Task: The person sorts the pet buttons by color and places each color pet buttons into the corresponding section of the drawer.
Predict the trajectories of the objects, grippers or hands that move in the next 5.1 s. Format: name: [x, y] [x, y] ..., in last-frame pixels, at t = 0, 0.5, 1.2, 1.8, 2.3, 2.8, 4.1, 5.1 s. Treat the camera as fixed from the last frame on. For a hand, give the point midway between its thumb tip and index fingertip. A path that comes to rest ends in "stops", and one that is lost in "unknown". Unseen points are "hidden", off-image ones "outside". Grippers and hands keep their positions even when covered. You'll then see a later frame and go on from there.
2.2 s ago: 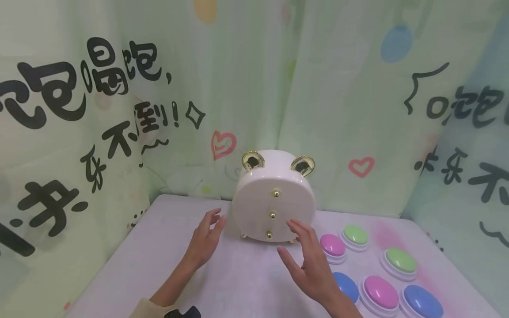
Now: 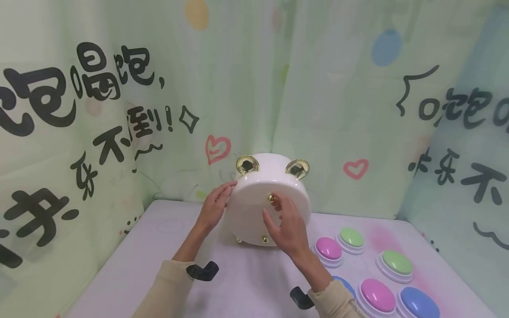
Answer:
white top drawer with gold knob: [270, 193] [270, 194] [270, 195] [269, 200] [270, 204] [271, 209] stops
right hand: [274, 201] [274, 198] [274, 203] [274, 210] [275, 219] [276, 226] [302, 235] [335, 256]

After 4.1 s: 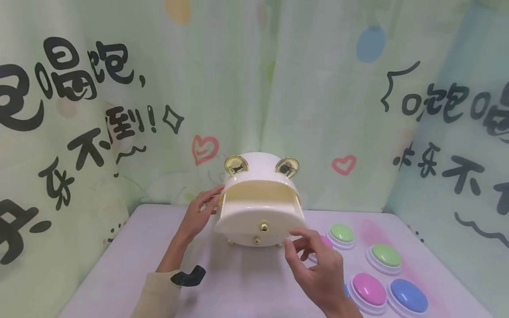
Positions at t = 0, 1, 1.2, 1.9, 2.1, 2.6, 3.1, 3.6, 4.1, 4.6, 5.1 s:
right hand: [295, 235] [327, 254] [333, 254] [356, 246] [359, 246] [369, 242] [376, 240] [380, 242] [386, 248] stops

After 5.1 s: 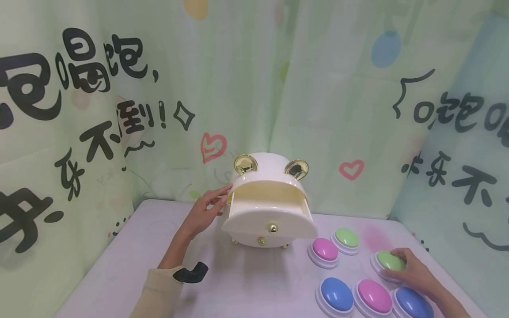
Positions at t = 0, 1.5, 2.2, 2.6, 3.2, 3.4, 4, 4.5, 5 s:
green pet button: [389, 264] [383, 251] [376, 246] [371, 241] [362, 234] [356, 231] [347, 222] [339, 217] [332, 212]
right hand: [391, 258] [391, 245] [382, 239] [377, 236] [367, 230] [361, 228] [354, 220] [346, 216] [339, 213]

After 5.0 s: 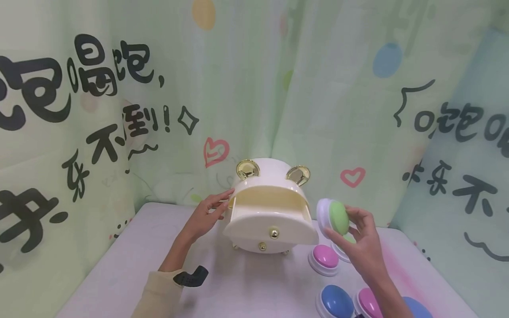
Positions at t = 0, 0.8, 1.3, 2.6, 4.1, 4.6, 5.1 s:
green pet button: [333, 217] [322, 208] [318, 204] [289, 213] stops
right hand: [341, 218] [329, 210] [324, 205] [309, 208] [325, 222] [330, 230] [337, 235]

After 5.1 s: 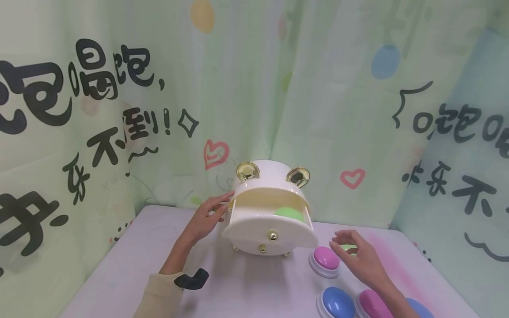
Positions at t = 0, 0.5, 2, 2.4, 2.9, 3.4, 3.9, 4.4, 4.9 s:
right hand: [337, 237] [339, 241] [348, 241] [349, 243] stops

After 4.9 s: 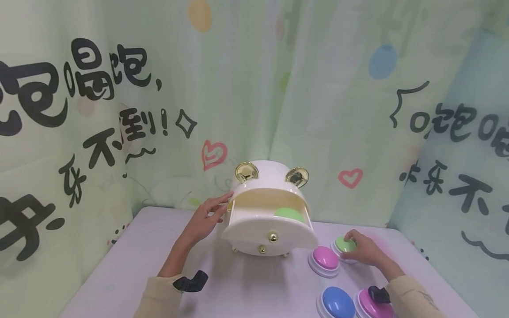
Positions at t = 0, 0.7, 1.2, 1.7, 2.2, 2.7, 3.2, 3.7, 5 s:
green pet button: [344, 247] [347, 243] [351, 239] [352, 236] [350, 233] [343, 226] [339, 222] [335, 219] [314, 210]
right hand: [348, 245] [350, 240] [355, 236] [358, 235] [357, 233] [351, 227] [348, 224] [343, 221] [323, 212]

